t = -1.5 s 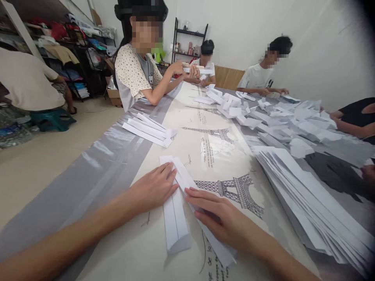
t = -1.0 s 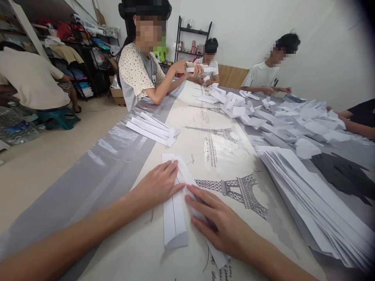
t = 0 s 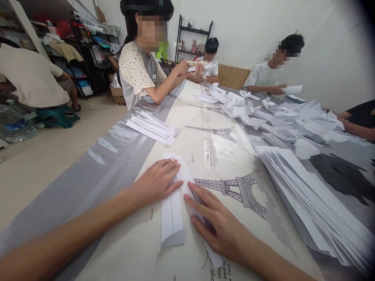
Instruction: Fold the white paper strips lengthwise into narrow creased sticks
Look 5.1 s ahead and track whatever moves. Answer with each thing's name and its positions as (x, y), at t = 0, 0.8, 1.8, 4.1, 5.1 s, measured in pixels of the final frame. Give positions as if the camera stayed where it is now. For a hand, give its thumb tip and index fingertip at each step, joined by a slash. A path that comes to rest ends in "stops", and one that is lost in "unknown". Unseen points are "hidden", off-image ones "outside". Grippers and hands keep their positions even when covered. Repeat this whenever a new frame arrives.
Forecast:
long white paper strip: (193, 198) (193, 199) (195, 203) (196, 204) (195, 208)
left hand: (182, 182)/(181, 167) (186, 184)/(182, 167) (194, 195)/(183, 169) (196, 199)/(181, 167) (185, 187)/(180, 166)
right hand: (197, 217)/(184, 199) (198, 217)/(183, 198) (214, 257)/(197, 229) (225, 268)/(214, 258) (192, 183)/(179, 168)

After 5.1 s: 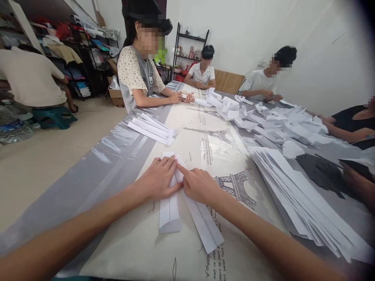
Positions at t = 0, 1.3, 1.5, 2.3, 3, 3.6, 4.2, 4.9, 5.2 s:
long white paper strip: (193, 201) (190, 196) (193, 193) (196, 185) (194, 188) (193, 190) (191, 188) (191, 196) (189, 200)
folded white paper with curled end: (169, 193) (169, 193) (169, 193) (169, 193) (169, 193) (169, 193) (166, 193) (163, 190) (162, 190)
left hand: (184, 182)/(179, 164) (180, 171)/(179, 161) (177, 172)/(181, 162) (177, 176)/(179, 182) (178, 180)/(176, 184) (180, 175)/(172, 180) (179, 173)/(169, 178) (177, 177)/(173, 178) (175, 179)/(173, 178)
right hand: (190, 179)/(179, 165) (194, 193)/(191, 183) (193, 194)/(194, 192) (211, 184)/(206, 191) (205, 194)/(203, 198) (203, 193)/(206, 202) (205, 191)/(194, 195) (200, 202)/(206, 214) (197, 208)/(199, 216)

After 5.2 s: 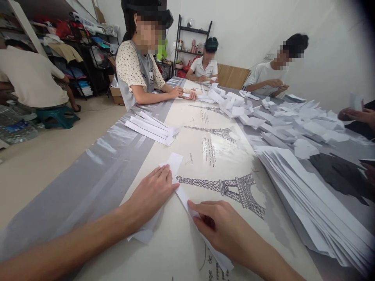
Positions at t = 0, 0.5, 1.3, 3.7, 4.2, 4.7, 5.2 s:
long white paper strip: (189, 208) (189, 208) (187, 206) (189, 210) (185, 200) (188, 200) (188, 196)
left hand: (174, 184)/(172, 182) (172, 185)/(171, 182) (184, 194)/(171, 167) (170, 178)/(168, 176) (165, 171)/(165, 175) (170, 175)/(170, 183) (181, 196)/(176, 205)
right hand: (198, 217)/(200, 228) (199, 216)/(205, 228) (205, 219)/(188, 208) (215, 271)/(206, 257) (189, 206)/(200, 217) (189, 206)/(196, 211) (193, 201)/(196, 209)

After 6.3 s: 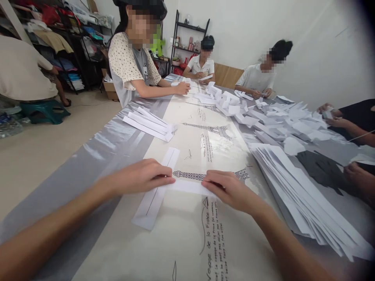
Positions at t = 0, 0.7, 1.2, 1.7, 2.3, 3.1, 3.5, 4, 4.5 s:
long white paper strip: (189, 186) (184, 173) (184, 167) (185, 168) (187, 168) (195, 173) (194, 178) (190, 179) (190, 208)
left hand: (174, 179)/(157, 186) (159, 162)/(152, 170) (161, 163)/(166, 155) (161, 159)/(166, 157) (165, 167)/(176, 160) (164, 175)/(154, 180) (162, 192)/(162, 196) (173, 199)/(166, 205) (172, 186)/(166, 193)
right hand: (204, 182)/(211, 193) (205, 182)/(197, 174) (207, 182)/(196, 168) (207, 180)/(198, 168) (210, 174)/(205, 170) (224, 179)/(223, 179) (242, 150)/(231, 160) (228, 156)/(225, 160) (206, 171)/(205, 177)

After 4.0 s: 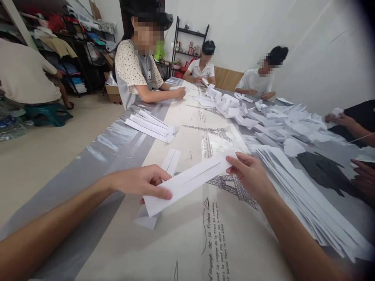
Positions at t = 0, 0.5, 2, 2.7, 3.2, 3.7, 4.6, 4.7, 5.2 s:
long white paper strip: (191, 180) (190, 209) (197, 212) (197, 215) (198, 214) (197, 214) (196, 212) stops
folded white paper with curled end: (160, 187) (160, 187) (182, 199) stops
left hand: (174, 199)/(167, 205) (173, 187)/(168, 193) (186, 190)/(188, 172) (184, 191)/(189, 171) (186, 191)/(192, 171) (185, 191)/(191, 171) (186, 192)/(191, 171) (186, 192)/(191, 171) (186, 192)/(194, 173)
right hand: (228, 158)/(225, 161) (206, 172)/(206, 178) (193, 182)/(187, 167) (193, 181)/(188, 167) (193, 181)/(189, 166) (193, 182)/(190, 166) (199, 175)/(190, 166) (199, 175)/(191, 167) (199, 191)/(195, 189)

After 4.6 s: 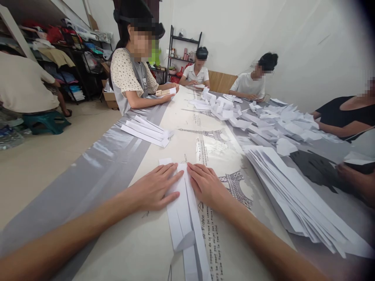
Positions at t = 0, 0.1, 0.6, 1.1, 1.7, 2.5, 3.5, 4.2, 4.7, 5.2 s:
long white paper strip: (191, 215) (192, 215) (191, 212) (189, 212) (186, 205) (187, 204) (186, 200) (184, 199) (181, 192) (175, 185)
folded white paper with curled end: (176, 203) (176, 203) (176, 203) (176, 204) (172, 195) (171, 193) (165, 195) (167, 194) (165, 189) (163, 185)
left hand: (180, 194)/(185, 174) (180, 194)/(185, 174) (180, 195)/(188, 176) (179, 197)/(186, 177) (174, 176)/(173, 165) (177, 175)/(177, 169) (176, 175)/(177, 166) (176, 175)/(179, 166) (173, 172)/(173, 163) (168, 169)/(167, 159)
right hand: (193, 178)/(185, 169) (194, 178)/(185, 170) (193, 193)/(190, 192) (191, 201)/(185, 193) (182, 192)/(176, 181) (180, 188)/(176, 174) (180, 184)/(177, 168) (179, 183)/(174, 164) (183, 186)/(177, 173) (178, 229)/(176, 227)

